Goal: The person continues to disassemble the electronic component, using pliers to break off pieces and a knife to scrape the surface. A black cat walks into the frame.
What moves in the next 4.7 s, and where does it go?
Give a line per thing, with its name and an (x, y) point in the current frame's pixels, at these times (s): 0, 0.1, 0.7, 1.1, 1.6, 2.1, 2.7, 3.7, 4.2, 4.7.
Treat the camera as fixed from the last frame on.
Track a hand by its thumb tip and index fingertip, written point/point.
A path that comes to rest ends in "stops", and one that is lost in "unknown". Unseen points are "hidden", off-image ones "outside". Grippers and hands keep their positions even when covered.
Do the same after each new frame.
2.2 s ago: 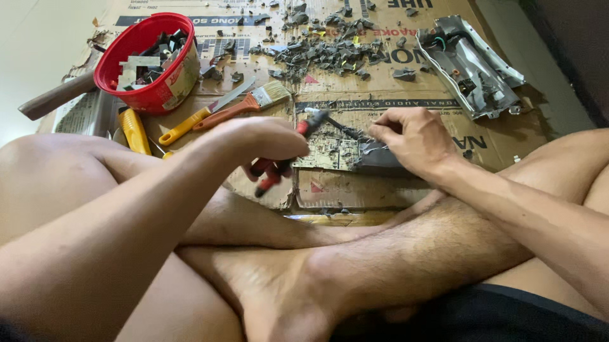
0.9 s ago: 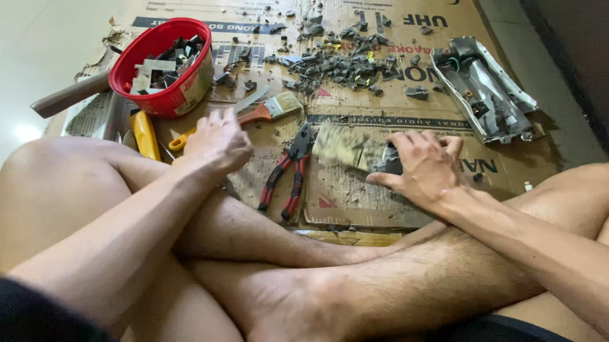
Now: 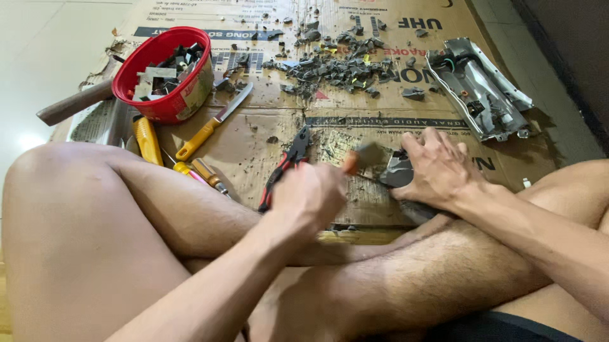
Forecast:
red and black pliers: (289, 161) (289, 161) (289, 161) (289, 161) (289, 161) (289, 161) (279, 153) (281, 141) stops
orange-handled paintbrush: (352, 162) (317, 138) (343, 134) (342, 140) (354, 147) (255, 148) stops
yellow-handled knife: (214, 123) (214, 123) (214, 123) (214, 123) (214, 123) (214, 123) (214, 123) (216, 99) (296, 150) (333, 138)
circuit board with dark gray coating: (376, 161) (376, 155) (378, 156) (380, 154) (377, 159) (365, 163) (359, 168) (354, 147) (356, 155) (359, 159)
left hand: (340, 181)/(327, 197) (317, 158)/(309, 171) (340, 158)/(330, 175) (329, 160)/(323, 181) (320, 137)/(314, 157) (307, 190)/(280, 157) (265, 152)/(252, 150) (229, 123)/(219, 122) (295, 159)/(286, 159) (306, 148)/(301, 166)
right hand: (392, 191)/(409, 151) (388, 186)/(410, 146) (388, 186)/(409, 148) (385, 185)/(410, 145) (391, 181)/(401, 147) (383, 188)/(396, 152) (373, 194)/(380, 154) (368, 170)/(384, 134) (372, 183)/(389, 144) (377, 180)/(389, 144)

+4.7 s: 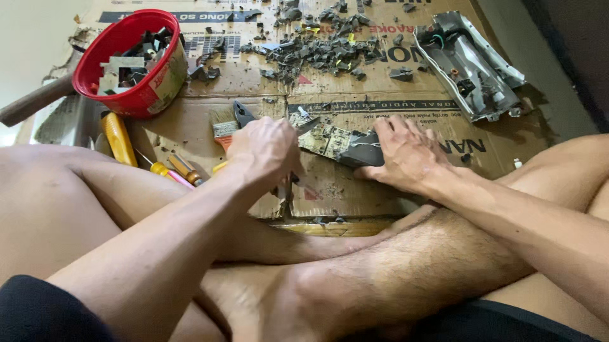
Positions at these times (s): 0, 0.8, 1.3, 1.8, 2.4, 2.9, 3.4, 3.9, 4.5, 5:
yellow-handled knife: (295, 132) (316, 130) (310, 129) (310, 132) (316, 168) (318, 137) hidden hidden (340, 183) (330, 135)
circuit board with dark gray coating: (344, 145) (350, 154) (347, 150) (353, 169) (355, 164) (354, 162) (358, 159) stops
left hand: (287, 137)/(284, 156) (318, 143)/(316, 162) (300, 137)/(287, 155) (306, 124)/(299, 155) (322, 168)/(332, 171) (317, 142)/(311, 164) (335, 147)/(335, 176) (345, 164)/(338, 186) (357, 174)/(358, 190) (331, 146)/(325, 171)
right hand: (364, 168)/(375, 129) (383, 154)/(373, 142) (365, 149)/(376, 135) (378, 187)/(376, 173) (373, 171)/(373, 166) (382, 182)/(382, 168) (376, 177)/(379, 169) (364, 189)/(383, 168) (373, 190)/(388, 170) (371, 181)/(384, 171)

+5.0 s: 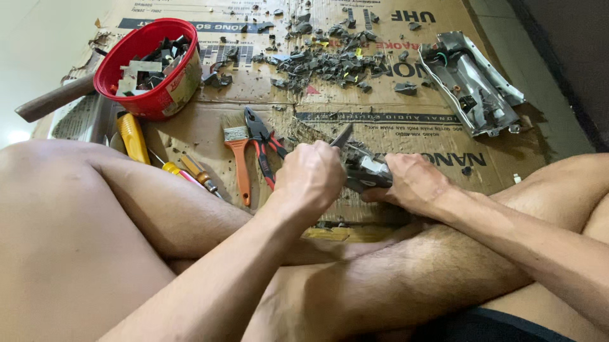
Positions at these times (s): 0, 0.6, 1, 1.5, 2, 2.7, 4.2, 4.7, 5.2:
yellow-handled knife: (336, 143) (352, 197) (308, 145) (294, 168) (299, 169) (263, 126) (210, 120) stops
circuit board with dark gray coating: (360, 165) (365, 160) (346, 145) (340, 173) (339, 174) (358, 170) stops
wooden-handled metal tool: (199, 174) (199, 174) (199, 174) (199, 174) hidden hidden hidden (241, 160) (283, 168)
left hand: (336, 154)/(329, 178) (372, 181)/(378, 195) (303, 165)/(298, 173) (277, 169)/(272, 177) (292, 168)/(277, 185) (253, 138)/(245, 147) (223, 166)/(236, 160) (232, 164)/(231, 151) (293, 181)/(291, 197)
right hand: (373, 190)/(385, 181) (377, 193)/(387, 178) (360, 171)/(377, 137) (350, 196)/(354, 155) (351, 198)/(352, 156) (396, 174)/(364, 142) (354, 163)/(399, 118) (356, 165)/(391, 117) (356, 164)/(389, 113)

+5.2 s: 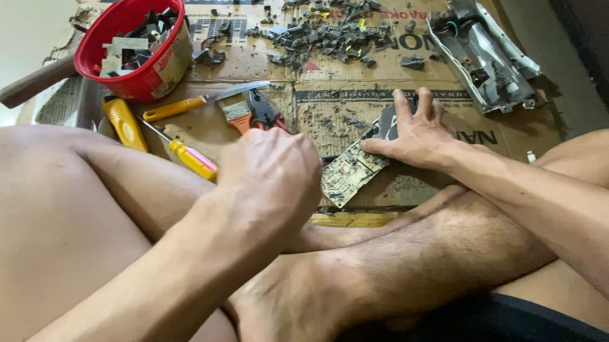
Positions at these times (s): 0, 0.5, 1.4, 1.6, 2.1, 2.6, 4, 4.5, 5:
circuit board with dark gray coating: (367, 154) (369, 155) (367, 157) (367, 159) (367, 155) (370, 154) (361, 168) (358, 173) (356, 172)
wooden-handled metal tool: (282, 150) (332, 159) (331, 164) (332, 164) (340, 163) hidden (314, 163) (323, 170) (324, 169)
left hand: (295, 164)/(293, 181) (320, 172)/(329, 184) (321, 178)/(338, 168) (322, 174)/(339, 166) (342, 170)/(346, 165) (349, 172)/(349, 168) (321, 165)/(327, 159) (320, 178)/(330, 183) (321, 178)/(329, 184)
right hand: (362, 146)/(397, 90) (360, 146)/(398, 95) (367, 149)/(387, 117) (365, 146)/(386, 117) (367, 144)/(388, 114) (367, 144)/(389, 114) (346, 166)/(342, 149) (343, 160)/(343, 152) (339, 152)/(343, 148)

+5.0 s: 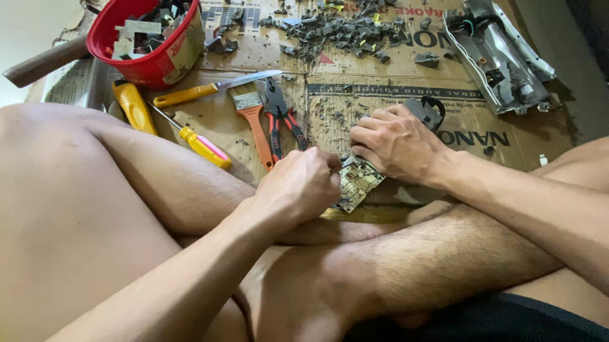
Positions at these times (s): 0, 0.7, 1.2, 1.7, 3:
red and black pliers: (280, 114) (280, 114) (303, 119) (340, 133) (333, 153)
circuit board with dark gray coating: (367, 169) (374, 149) (365, 153) (366, 154) (370, 154)
wooden-handled metal tool: (341, 163) (175, 107) stops
left hand: (335, 172)/(341, 179) (281, 109)/(256, 110) (271, 137)/(257, 125) (301, 130)/(302, 117) (329, 163)/(321, 175)
right hand: (352, 147)/(355, 144) (393, 172)/(400, 127) (382, 183)/(392, 130) (381, 181)/(393, 131) (389, 175)/(392, 130)

